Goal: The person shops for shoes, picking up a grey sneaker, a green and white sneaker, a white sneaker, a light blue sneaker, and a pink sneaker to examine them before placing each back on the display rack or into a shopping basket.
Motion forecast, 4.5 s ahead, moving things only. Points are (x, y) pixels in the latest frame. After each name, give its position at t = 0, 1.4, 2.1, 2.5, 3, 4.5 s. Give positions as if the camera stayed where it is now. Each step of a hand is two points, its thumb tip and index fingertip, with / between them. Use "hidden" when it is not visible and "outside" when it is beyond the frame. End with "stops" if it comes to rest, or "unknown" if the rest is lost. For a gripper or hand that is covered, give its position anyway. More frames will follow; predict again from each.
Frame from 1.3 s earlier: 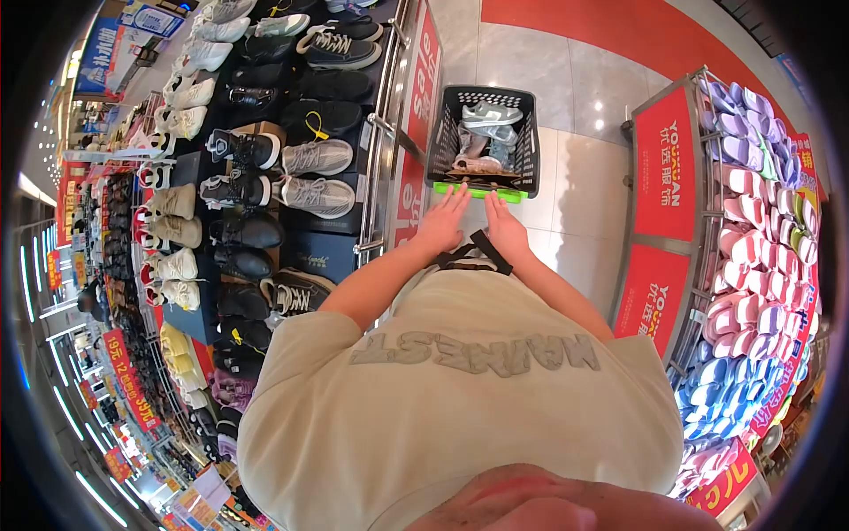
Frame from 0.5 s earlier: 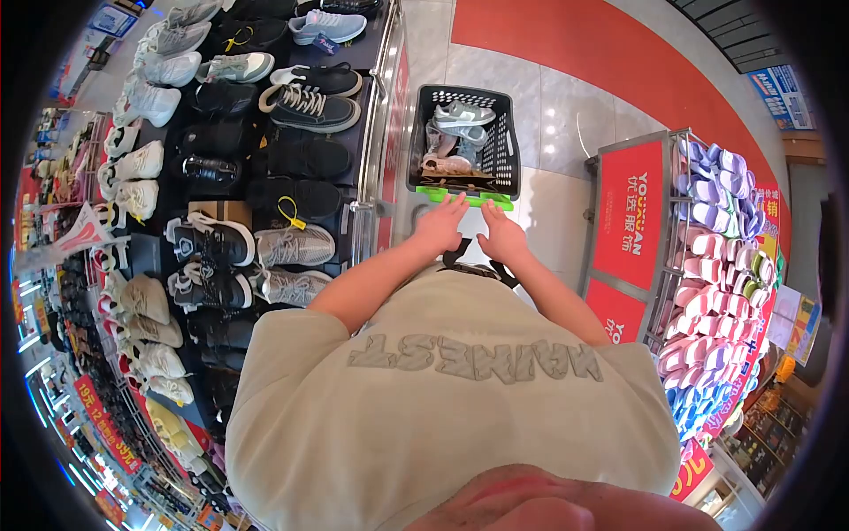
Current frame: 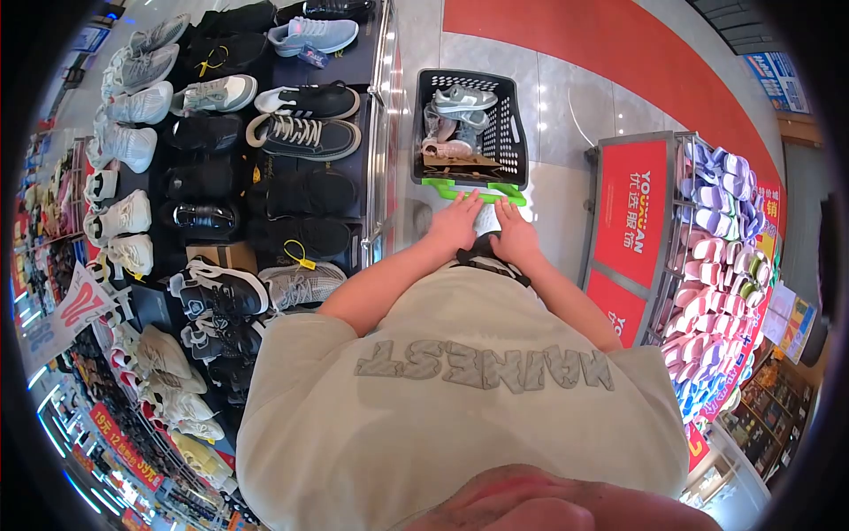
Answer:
black shopping basket with green handle: (471, 133) (527, 20) outside outside outside outside
left hand: (471, 235)/(479, 199) (483, 90)/(486, 60) (476, 53)/(474, 29) (475, 38)/(470, 14) (475, 7)/outside (461, 84)/(456, 98)
right hand: (494, 238)/(500, 201) (514, 88)/(510, 63) (503, 49)/(497, 33) (476, 31)/(479, 12) (483, 11)/outside outside

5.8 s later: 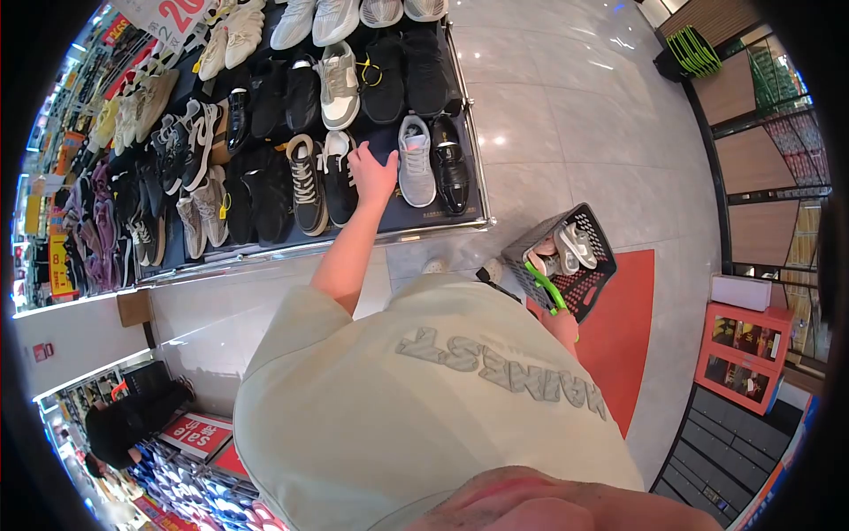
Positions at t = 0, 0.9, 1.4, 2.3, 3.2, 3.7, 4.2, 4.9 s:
black shopping basket with green handle: (562, 263) (563, 267) (564, 266) (580, 264) stops
grey knit sneaker with pink accents: (415, 161) (416, 155) (409, 167) (440, 229) (497, 204) (493, 229) (494, 253) (498, 262)
left hand: (395, 154)/(365, 141) (432, 169)/(397, 154) (411, 173)/(387, 163) (417, 240)/(428, 201) (428, 210)/(426, 169) (419, 232)/(426, 192) (421, 221)/(432, 187) (436, 248)/(445, 220)
right hand: (547, 310)/(559, 316) (543, 306)/(559, 316) (544, 308)/(559, 317) (485, 232)/(487, 205) (544, 249)/(558, 211) (542, 262)/(563, 222) (531, 293)/(571, 259) (520, 313)/(570, 258)

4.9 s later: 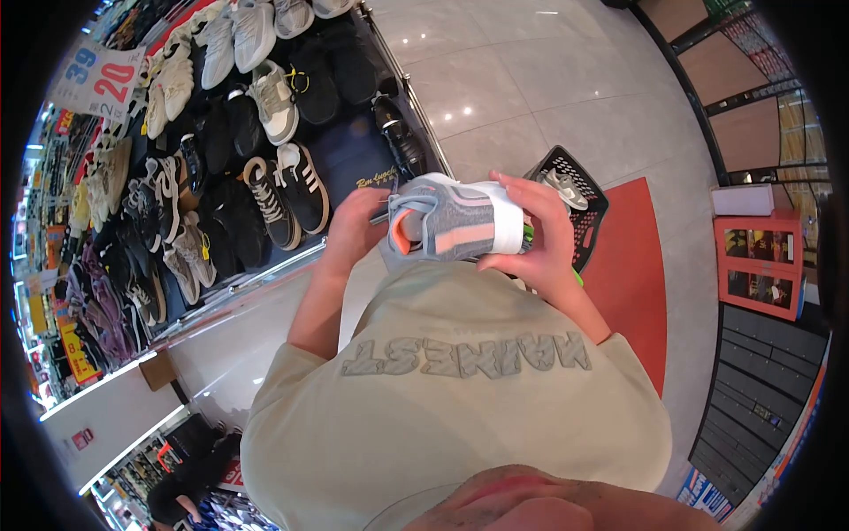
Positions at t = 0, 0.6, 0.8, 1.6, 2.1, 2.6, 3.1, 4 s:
grey knit sneaker with pink accents: (451, 220) (567, 196) (590, 204) (595, 190) (595, 190) hidden hidden hidden
green and white sneaker: (565, 190) (565, 190) (565, 190) (572, 191) (561, 200) (581, 203) (573, 168) (337, 275)
left hand: (393, 225)/(392, 195) (510, 195)/(502, 192) (553, 185)/(543, 189) (559, 252)/(562, 249) (564, 247)/(564, 241) (556, 253)/(568, 240) (508, 182)/(516, 185) (289, 339)/(281, 316)
right hand: (476, 265)/(508, 190) (605, 206)/(598, 208) (608, 223)/(600, 226) (565, 187)/(564, 185) (545, 194)/(548, 196) (600, 201)/(608, 204) (653, 190)/(637, 173) (387, 258)/(377, 240)

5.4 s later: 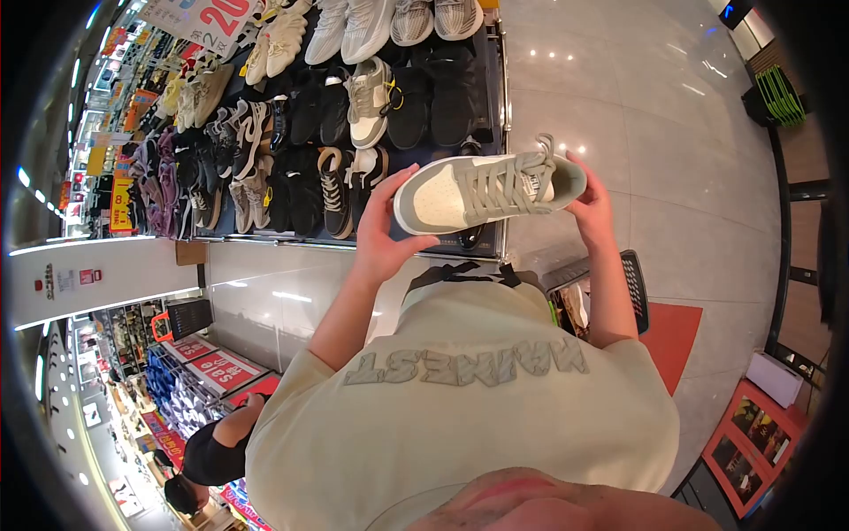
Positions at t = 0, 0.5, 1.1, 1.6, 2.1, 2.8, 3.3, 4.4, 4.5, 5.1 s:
green and white sneaker: (488, 191) (451, 182) (355, 203) (339, 193) (353, 181) (349, 178) (333, 189) (344, 195) (351, 177) (359, 162)
left hand: (439, 244)/(408, 172) (391, 225)/(373, 159) (337, 226)/(325, 185) (329, 227)/(311, 191) (308, 217)/(278, 190) (298, 191)/(273, 178) (297, 191)/(269, 171) (346, 234)/(342, 193) (348, 247)/(353, 200) (320, 218)/(327, 199)
right hand: (556, 197)/(564, 161) (526, 202)/(537, 168) (376, 232)/(380, 185) (369, 209)/(353, 167) (426, 191)/(436, 139) (421, 209)/(440, 146) (406, 235)/(397, 185) (369, 258)/(335, 225) (369, 243)/(337, 196) (444, 183)/(450, 130)

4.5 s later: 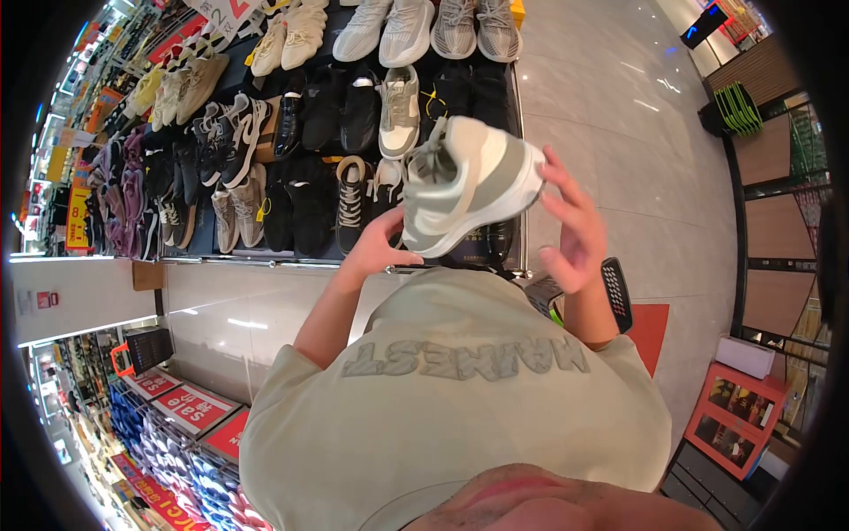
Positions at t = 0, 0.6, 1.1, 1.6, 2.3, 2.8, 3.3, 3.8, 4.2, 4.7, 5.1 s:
green and white sneaker: (467, 183) (475, 168) (469, 173) (472, 188) (475, 208) (477, 216) (487, 204) (489, 201) (456, 226) (448, 226) (440, 225)
left hand: (423, 263)/(422, 211) (406, 228)/(402, 208) (402, 218)/(392, 198) (421, 240)/(394, 205) (433, 218)/(433, 207) (446, 240)/(460, 233) (452, 273)/(476, 263) (462, 298)/(466, 296) (431, 279)/(457, 270) (422, 283)/(444, 268) (414, 290)/(440, 276)
right hand: (537, 252)/(537, 201) (586, 199)/(576, 153) (576, 205)/(567, 168) (571, 208)/(555, 175) (524, 220)/(502, 218) (517, 222)/(491, 224) (531, 180)/(502, 178) (538, 128)/(503, 129) (477, 191)/(447, 198) (466, 182)/(444, 198) (440, 176)/(434, 179)

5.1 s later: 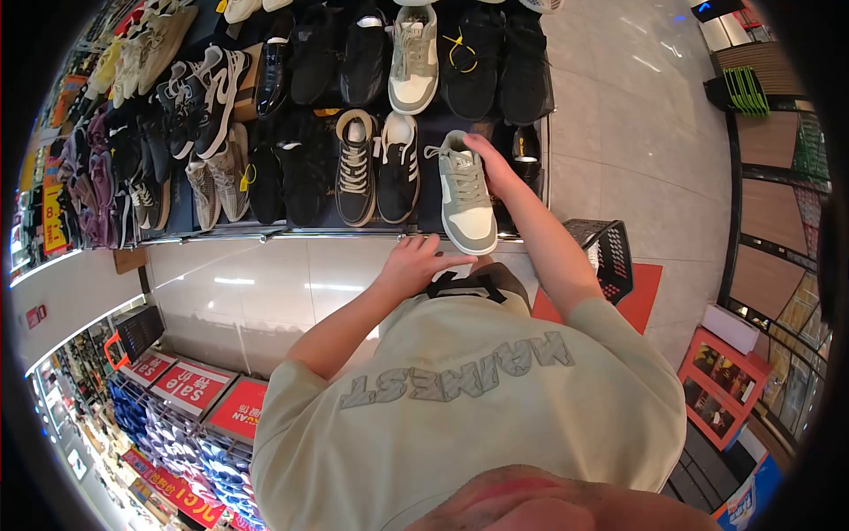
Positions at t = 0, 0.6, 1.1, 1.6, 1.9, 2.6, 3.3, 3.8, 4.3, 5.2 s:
black shopping basket with green handle: (597, 262) (597, 262) (597, 262) (597, 262) (597, 262) (597, 262) (590, 286) (598, 298) (608, 296) (623, 211)
green and white sneaker: (466, 194) (467, 181) (464, 181) (483, 174) (486, 173) (480, 174) stops
glossy black leather shoe: (525, 154) (525, 154) (527, 162) (517, 181) stops
left hand: (437, 270)/(470, 257) (439, 249)/(472, 242) (441, 230)/(440, 198) (477, 204)/(464, 160) (480, 201)/(470, 160) (458, 287)/(447, 258) (412, 336)/(404, 310) (497, 340)/(504, 319) (592, 360)/(593, 344) (640, 283)/(630, 271)
right hand: (467, 137)/(457, 138) (468, 134)/(469, 125) (518, 197)/(530, 194) (518, 204)/(543, 169) (523, 210)/(544, 168) (551, 227)/(557, 205) (579, 332)/(586, 330) (574, 333)/(581, 333) (586, 356)/(592, 351) (639, 275)/(643, 269)

